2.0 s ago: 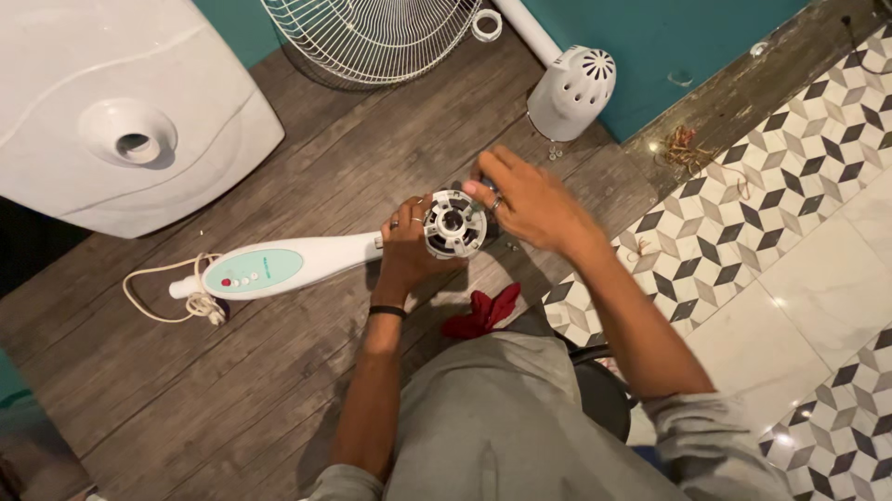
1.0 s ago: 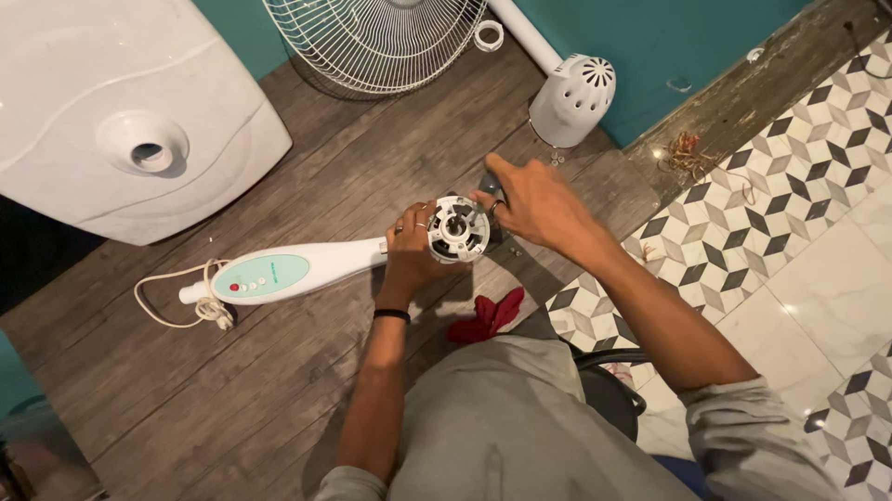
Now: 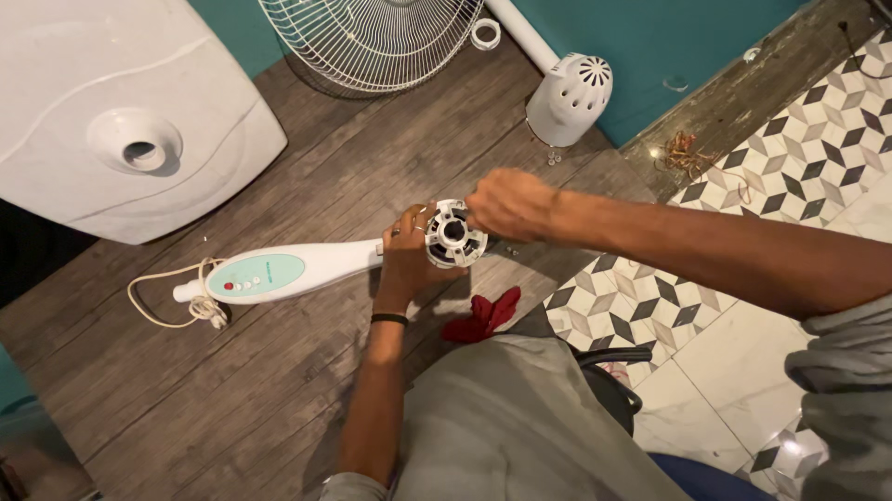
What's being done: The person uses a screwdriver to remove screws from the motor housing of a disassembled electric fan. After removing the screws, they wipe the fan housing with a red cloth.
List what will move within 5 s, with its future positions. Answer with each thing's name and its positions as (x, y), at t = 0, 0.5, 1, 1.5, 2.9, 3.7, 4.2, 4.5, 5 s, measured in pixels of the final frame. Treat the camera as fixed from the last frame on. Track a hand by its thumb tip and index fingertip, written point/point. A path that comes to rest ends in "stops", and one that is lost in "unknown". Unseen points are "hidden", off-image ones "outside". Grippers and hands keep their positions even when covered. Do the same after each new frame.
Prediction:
white fan column with motor housing: (332, 260) (333, 261) (333, 257) (342, 252) (360, 246) stops
green-handled screwdriver: (470, 212) (472, 208) (477, 194) (523, 150) (485, 196) (490, 202) (489, 198) (486, 202) (482, 217)
left hand: (464, 273)/(434, 205) (466, 272)/(432, 201) (466, 267)/(430, 199) (467, 272)/(436, 200) (495, 289)/(491, 293) (525, 279)/(526, 266) (533, 283)/(534, 273) (559, 272)/(566, 258) (420, 221)/(429, 211)
right hand: (479, 219)/(501, 216) (472, 188)/(486, 192) (485, 208)/(474, 168) (534, 156)/(552, 150) (484, 229)/(488, 208) (487, 234)/(488, 212) (489, 231)/(489, 209) (490, 240)/(484, 213) (492, 256)/(479, 227)

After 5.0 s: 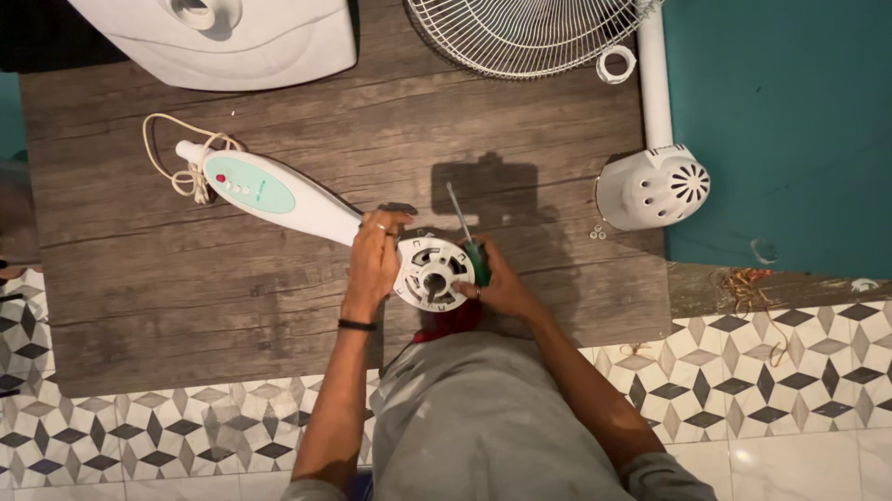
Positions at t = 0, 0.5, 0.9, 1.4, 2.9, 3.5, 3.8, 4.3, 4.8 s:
green-handled screwdriver: (468, 239) (482, 225) (482, 228) (488, 221) (489, 220) (502, 217) (499, 215) (498, 217) (489, 248)
left hand: (390, 229)/(406, 221) (434, 222)/(427, 215) (433, 228)/(428, 222) (434, 231)/(427, 226) (435, 228)/(427, 226) (439, 222)/(430, 212) (387, 196)/(396, 188) (429, 218)/(439, 210) (445, 201)/(449, 193)
right hand: (454, 285)/(461, 246) (463, 263)/(471, 242) (470, 259)/(469, 244) (472, 252)/(474, 240) (471, 252)/(473, 243) (484, 234)/(479, 243) (481, 238)/(481, 242) (477, 241)/(481, 243) (450, 288)/(472, 279)

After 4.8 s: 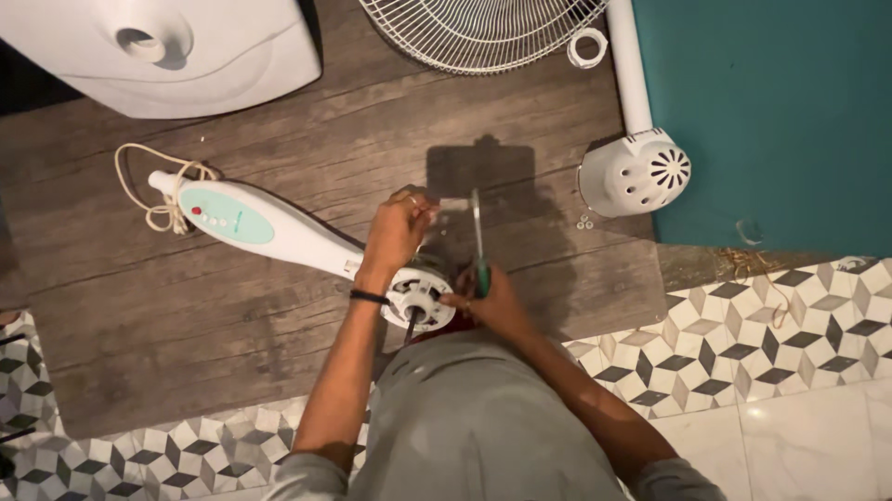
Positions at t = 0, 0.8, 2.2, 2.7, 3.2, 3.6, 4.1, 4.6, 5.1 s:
white fan column with motor housing: (309, 242) (310, 240) (311, 235) (312, 233) (312, 233) (312, 235) (306, 246) (303, 252) (313, 224)
green-handled screwdriver: (479, 255) (472, 258) (481, 228) (478, 228) (498, 216) (495, 233) (478, 243) (480, 237) (479, 253)
left hand: (429, 213)/(433, 205) (445, 215)/(458, 201) (425, 262)/(433, 250) (429, 254)/(434, 247) (422, 235)/(424, 222) (423, 230)/(420, 219) (404, 258)/(401, 259) (400, 261)/(394, 270) (415, 196)/(408, 209)
right hand: (444, 300)/(465, 288) (446, 288)/(462, 286) (452, 252)/(468, 259) (452, 255)/(452, 245) (482, 237)/(469, 243) (488, 249)/(504, 249) (470, 262)/(481, 255) (472, 253)/(480, 246) (464, 278)/(473, 247)

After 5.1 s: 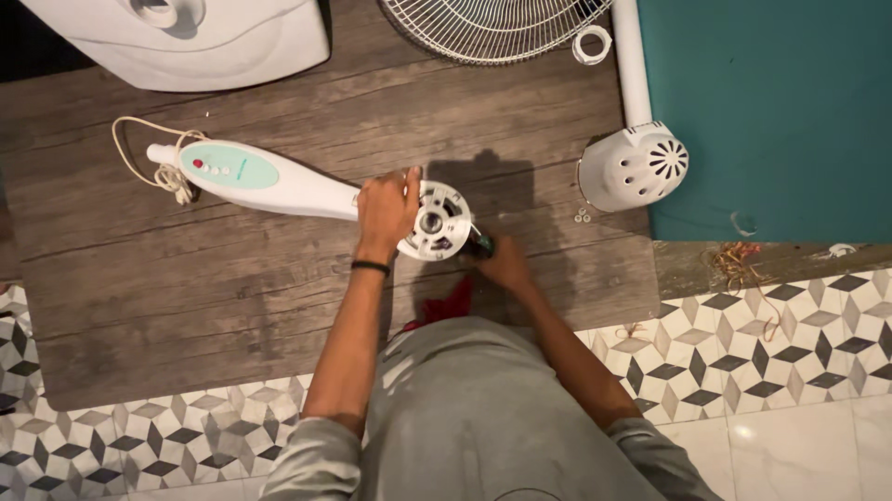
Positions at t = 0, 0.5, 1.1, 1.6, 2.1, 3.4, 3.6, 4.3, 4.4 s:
white fan column with motor housing: (315, 193) (317, 184) (315, 188) (314, 195) (313, 201) (310, 204) (311, 201) (312, 209) (311, 215)
green-handled screwdriver: (477, 237) (531, 213) (534, 212) (533, 212) (519, 208) (504, 230) (506, 231) (536, 234) (533, 233)
left hand: (416, 170)/(409, 185) (423, 141)/(411, 161) (416, 151)/(406, 172) (411, 180)/(407, 189) (413, 182)/(409, 190) (411, 180)/(407, 187) (410, 181)/(408, 186) (409, 213)/(402, 221) (408, 230)/(401, 234)
right hand: (461, 260)/(470, 231) (502, 223)/(516, 229) (504, 224)/(512, 220) (502, 224)/(511, 216) (499, 223)/(512, 205) (505, 239)/(503, 223) (507, 241)/(509, 225) (516, 258)/(537, 229) (514, 256)/(532, 231)

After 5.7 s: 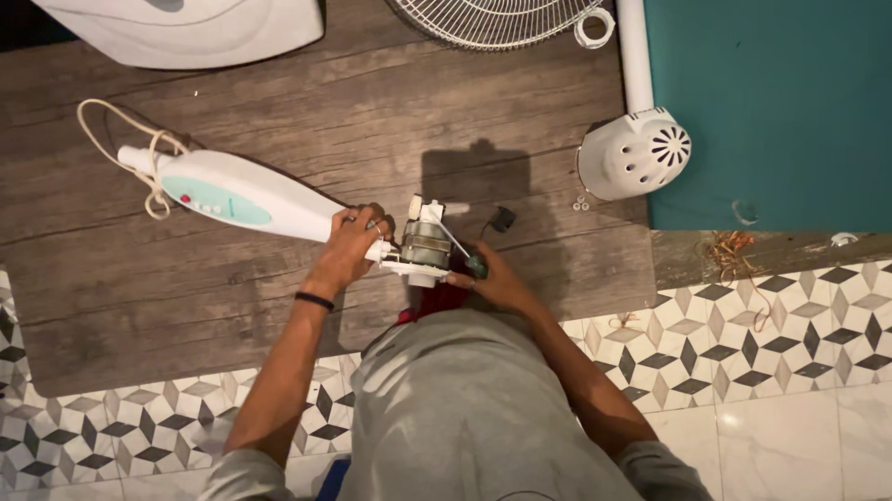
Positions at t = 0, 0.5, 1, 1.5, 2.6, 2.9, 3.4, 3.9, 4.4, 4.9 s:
white fan column with motor housing: (304, 212) (294, 235) (268, 242) (246, 228) (252, 219) (241, 223) (190, 210) (112, 172) (233, 199) (269, 222)
green-handled screwdriver: (461, 248) (448, 220) (430, 214) (408, 216) (426, 188) (417, 191) (392, 232) (430, 226) (410, 206) (424, 230)
left hand: (373, 260)/(387, 237) (369, 267)/(381, 247) (348, 261)/(357, 233) (335, 245)/(337, 213) (340, 245)/(339, 221) (332, 248)/(330, 212) (305, 232)/(316, 206) (299, 199)/(320, 193) (309, 244)/(333, 209) (342, 260)/(362, 235)
right hand: (450, 281)/(458, 249) (427, 253)/(437, 249) (418, 271)/(426, 217) (400, 259)/(402, 199) (415, 210)/(420, 202) (397, 243)/(395, 192) (402, 257)/(368, 210) (440, 215)/(417, 197) (403, 241)/(400, 189) (426, 251)/(422, 226)

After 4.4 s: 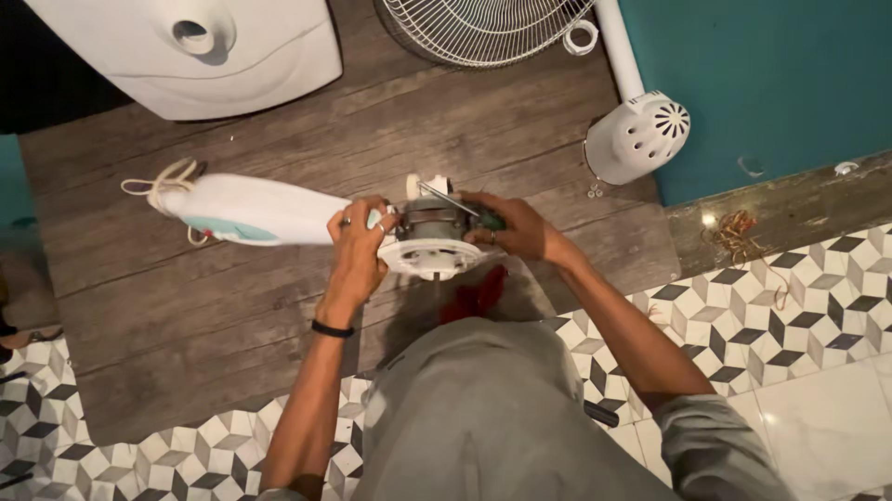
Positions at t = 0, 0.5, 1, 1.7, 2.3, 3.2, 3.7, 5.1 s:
white fan column with motor housing: (309, 216) (326, 250) (337, 255) (339, 252) (334, 244) (326, 246) stops
green-handled screwdriver: (468, 210) (468, 248) (472, 209) (476, 205) (465, 241) (473, 251) (478, 238) (472, 237)
left hand: (375, 257)/(399, 218) (395, 281)/(414, 254) (398, 288)/(415, 256) (404, 277)/(423, 247) (453, 251)/(452, 244) (400, 272)/(401, 268) (407, 279)/(408, 275) (426, 261)/(435, 255)
right hand: (466, 242)/(456, 198) (473, 266)/(465, 246) (476, 224)/(485, 218) (471, 221)/(477, 212) (457, 257)/(472, 238) (455, 291)/(472, 235) (456, 277)/(466, 232) (462, 236)/(461, 238)

